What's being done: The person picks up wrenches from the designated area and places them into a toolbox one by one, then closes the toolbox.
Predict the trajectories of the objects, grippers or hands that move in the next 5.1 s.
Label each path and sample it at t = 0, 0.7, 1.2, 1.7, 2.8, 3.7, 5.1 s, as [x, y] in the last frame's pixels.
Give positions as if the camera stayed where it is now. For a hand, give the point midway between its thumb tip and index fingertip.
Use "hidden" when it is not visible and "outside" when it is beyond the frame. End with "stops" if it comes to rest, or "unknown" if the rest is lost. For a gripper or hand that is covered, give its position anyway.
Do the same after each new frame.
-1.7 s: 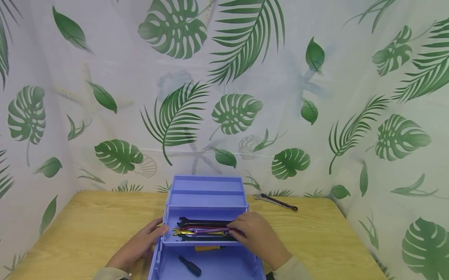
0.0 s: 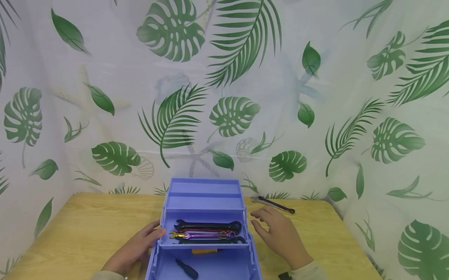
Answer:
right hand: [256, 212] [261, 208] [292, 204] [290, 204] [290, 206] [293, 206] [285, 207]

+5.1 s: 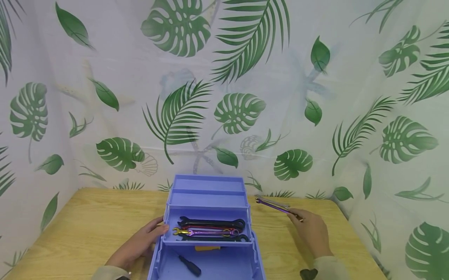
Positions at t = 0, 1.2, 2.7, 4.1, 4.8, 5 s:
dark iridescent purple wrench: [279, 208] [275, 207] [256, 204] [216, 232] [214, 234] [213, 236]
right hand: [289, 206] [286, 204] [273, 204] [238, 224] [239, 226] [242, 222]

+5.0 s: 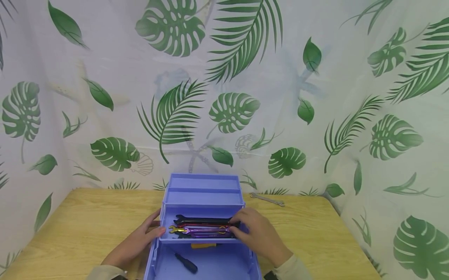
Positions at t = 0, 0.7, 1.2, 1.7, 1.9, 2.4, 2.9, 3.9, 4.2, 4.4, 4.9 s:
right hand: [237, 219] [251, 211] [254, 213] [256, 216] [256, 217] [263, 215] [271, 211] [283, 201] [281, 200] [281, 202] [281, 204]

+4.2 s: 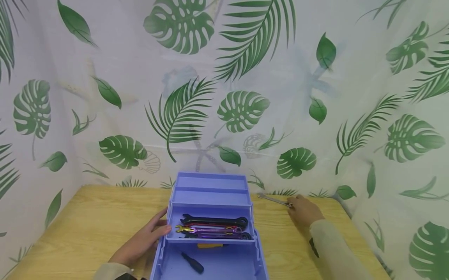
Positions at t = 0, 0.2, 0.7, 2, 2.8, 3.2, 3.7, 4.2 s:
silver wrench: [275, 200] [275, 200] [276, 202] [286, 206] [287, 214] [285, 213] [283, 213] [281, 213]
right hand: [289, 201] [289, 203] [289, 205] [295, 204] [296, 211] [295, 210] [293, 210] [291, 210]

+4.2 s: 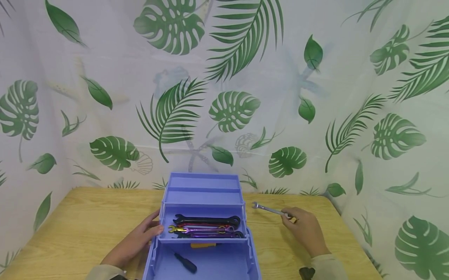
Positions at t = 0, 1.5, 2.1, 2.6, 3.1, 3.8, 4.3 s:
silver wrench: [273, 211] [265, 204] [236, 220] [222, 223] [211, 225] stops
right hand: [283, 208] [279, 204] [252, 214] [241, 216] [234, 217] [232, 216] [245, 209]

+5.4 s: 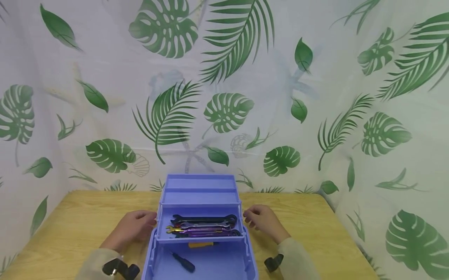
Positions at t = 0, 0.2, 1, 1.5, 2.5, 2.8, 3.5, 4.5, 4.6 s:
purple toolbox with white lid: [201, 232] [201, 232] [200, 232] [202, 230] [203, 233] [204, 232] [208, 219] [208, 213] [209, 214]
left hand: [169, 208] [171, 209] [175, 207] [174, 196] [167, 192] [175, 198] [183, 204] [189, 206] [192, 209]
right hand: [250, 208] [248, 208] [246, 208] [250, 200] [258, 202] [257, 203] [252, 205] [248, 215] [240, 225]

